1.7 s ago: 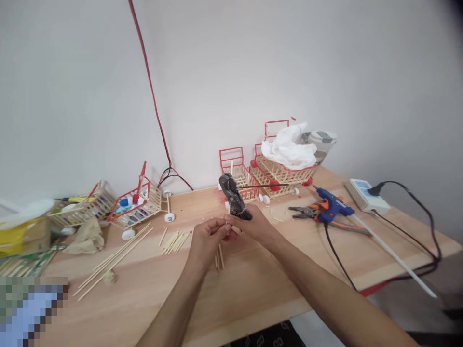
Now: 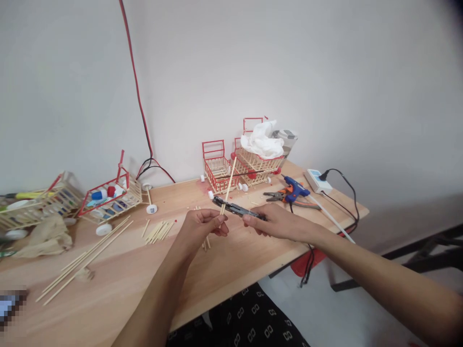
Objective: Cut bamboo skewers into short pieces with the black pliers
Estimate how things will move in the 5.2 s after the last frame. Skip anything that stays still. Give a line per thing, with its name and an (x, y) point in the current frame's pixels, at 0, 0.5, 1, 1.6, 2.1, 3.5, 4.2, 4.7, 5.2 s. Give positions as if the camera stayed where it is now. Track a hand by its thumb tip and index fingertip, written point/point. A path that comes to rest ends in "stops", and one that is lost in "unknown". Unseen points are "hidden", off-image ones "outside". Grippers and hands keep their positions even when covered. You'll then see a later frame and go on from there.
black pliers: (239, 210) (239, 212) (239, 216) (241, 222) (242, 229) (238, 184) (209, 183) (215, 179) (215, 181)
short bamboo pieces: (222, 211) (222, 212) (223, 217) (225, 221) (225, 233) (227, 211) (199, 203) (206, 206) (208, 209)
bamboo skewer: (229, 184) (230, 186) (228, 196) (233, 198) (225, 206) (225, 191) (203, 191) (208, 192) (209, 195)
left hand: (228, 217)/(227, 220) (228, 217)/(227, 221) (229, 222)/(227, 228) (231, 227)/(229, 234) (228, 235)/(225, 241) (235, 216)/(229, 222) (205, 205)/(207, 210) (209, 215)/(210, 217) (210, 217)/(214, 221)
right hand: (245, 219)/(249, 230) (244, 219)/(249, 231) (242, 223)/(257, 236) (244, 227)/(262, 239) (246, 232)/(266, 247) (229, 199)/(232, 208) (200, 198)/(206, 206) (203, 196)/(210, 204) (205, 198)/(211, 207)

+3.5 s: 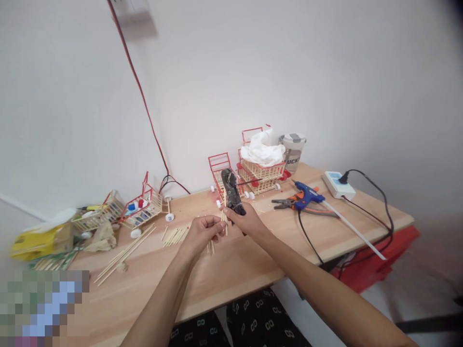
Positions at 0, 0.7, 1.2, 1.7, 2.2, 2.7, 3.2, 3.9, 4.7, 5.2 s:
black pliers: (233, 194) (211, 194) (215, 190) (215, 192) (216, 190) (212, 197) (210, 201) (229, 219) (225, 220) (226, 221)
short bamboo pieces: (224, 219) (202, 212) (208, 214) (210, 216) (209, 216) (205, 214) (204, 218) (203, 216) (207, 220) (208, 221)
bamboo skewer: (225, 200) (208, 200) (213, 202) (214, 204) (213, 204) hidden hidden (210, 198) (216, 202) (217, 204)
left hand: (229, 223)/(226, 228) (207, 213)/(210, 217) (211, 222)/(213, 224) (212, 224)/(216, 228) (210, 222)/(215, 225) (205, 214)/(210, 216) (208, 218)/(211, 224) (206, 221)/(209, 226) (210, 225)/(212, 231) (212, 227)/(212, 232)
right hand: (224, 208)/(230, 215) (202, 207)/(209, 214) (205, 205)/(212, 213) (206, 207)/(214, 215) (205, 206)/(212, 214) (205, 212)/(215, 216) (205, 212)/(213, 218) (229, 222)/(236, 233) (225, 224)/(234, 236) (225, 224)/(237, 237)

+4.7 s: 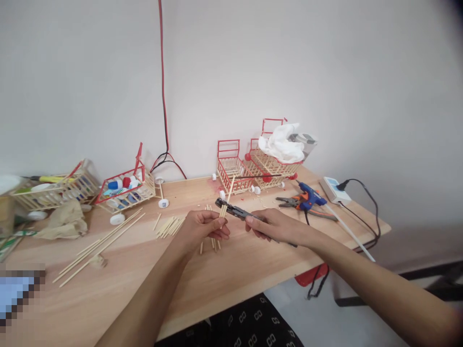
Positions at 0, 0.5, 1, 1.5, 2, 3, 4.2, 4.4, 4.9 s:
black pliers: (243, 215) (242, 215) (241, 220) (245, 227) (242, 228) (245, 215) (218, 190) stops
short bamboo pieces: (223, 213) (223, 214) (225, 219) (228, 225) (227, 229) (200, 200) (206, 202) (208, 202) (211, 203)
bamboo skewer: (230, 193) (230, 195) (232, 199) (235, 208) (234, 209) hidden (209, 193) (211, 193) hidden
left hand: (228, 219)/(227, 226) (230, 221)/(226, 226) (232, 224)/(227, 229) (234, 232)/(229, 238) (232, 234)/(229, 242) (207, 206)/(205, 209) (213, 208)/(213, 210) (215, 207)/(214, 212) (217, 207)/(217, 212)
right hand: (247, 220)/(249, 232) (245, 220)/(252, 234) (245, 223)/(260, 239) (248, 227)/(267, 250) (246, 230)/(266, 247) (259, 219)/(255, 213) (210, 206)/(214, 208) (212, 201)/(215, 207) (213, 202)/(219, 206)

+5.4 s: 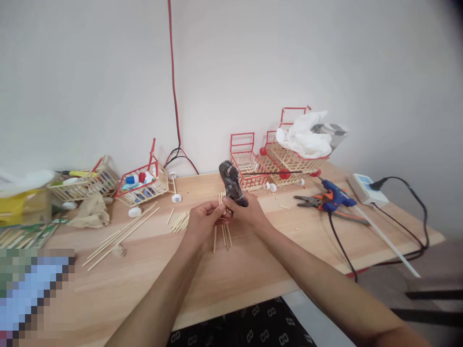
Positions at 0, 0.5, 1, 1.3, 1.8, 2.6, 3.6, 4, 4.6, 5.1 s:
black pliers: (233, 185) (233, 183) (245, 180) (249, 180) (251, 179) (249, 181) (244, 182) (245, 183) (274, 215) (266, 214)
short bamboo pieces: (221, 201) (224, 202) (233, 206) (237, 206) (239, 205) (237, 206) (232, 204) (232, 203) (235, 205) (240, 212)
bamboo skewer: hidden hidden (234, 199) (239, 197) (240, 196) (239, 197) hidden hidden (241, 195) (245, 207)
left hand: (229, 206)/(229, 211) (231, 206)/(232, 211) (238, 213)/(239, 210) (240, 215)/(241, 213) (243, 216)/(245, 215) (239, 210)/(243, 217) (237, 208)/(238, 216) (237, 208)/(236, 218) (240, 213)/(240, 219) (246, 220)/(246, 225)
right hand: (223, 199)/(231, 206) (226, 200)/(232, 203) (231, 196)/(231, 199) (235, 194)/(234, 200) (237, 195)/(238, 200) (235, 197)/(238, 203) (232, 197)/(234, 204) (231, 197)/(234, 205) (275, 226)/(281, 240) (268, 222)/(275, 235)

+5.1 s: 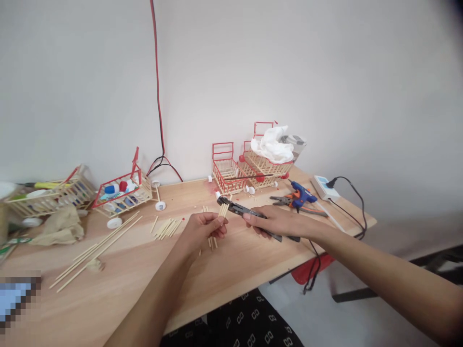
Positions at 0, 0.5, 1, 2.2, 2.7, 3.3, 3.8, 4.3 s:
black pliers: (245, 212) (246, 212) (246, 214) (241, 222) (245, 211) (225, 194) (226, 194) (233, 188)
short bamboo pieces: (222, 212) (222, 212) (222, 214) (226, 221) (215, 208) (158, 227) stops
left hand: (227, 219)/(228, 224) (228, 218)/(227, 224) (228, 220)/(227, 225) (228, 228)/(227, 235) (218, 215)/(219, 219) (154, 229)/(152, 240) (196, 212)/(198, 220) (116, 244)/(120, 244)
right hand: (245, 218)/(253, 230) (245, 218)/(254, 230) (244, 221)/(255, 232) (243, 226)/(262, 243) (248, 212)/(257, 234) (228, 193)/(222, 212) (217, 205)/(213, 213) (221, 197)/(221, 205)

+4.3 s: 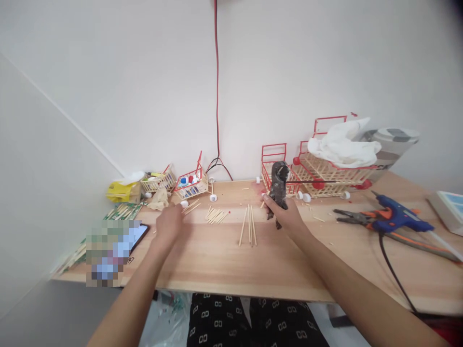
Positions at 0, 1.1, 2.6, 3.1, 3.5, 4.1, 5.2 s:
black pliers: (278, 189) (280, 184) (275, 186) (277, 184) (274, 187) (268, 190) (288, 217)
bamboo skewer: (190, 209) (266, 196) (266, 184) (267, 183) (266, 183) (264, 177) (279, 190)
left hand: (185, 216)/(187, 216) (266, 207)/(265, 210) (265, 210)/(267, 215) (267, 212)/(268, 215) (259, 202)/(257, 203) (263, 209)/(261, 211) (268, 220)/(269, 221)
right hand: (264, 195)/(264, 204) (268, 193)/(271, 204) (263, 197)/(264, 204) (264, 196)/(266, 204) (262, 197)/(265, 207) (258, 200)/(263, 210) (290, 224)/(296, 241)

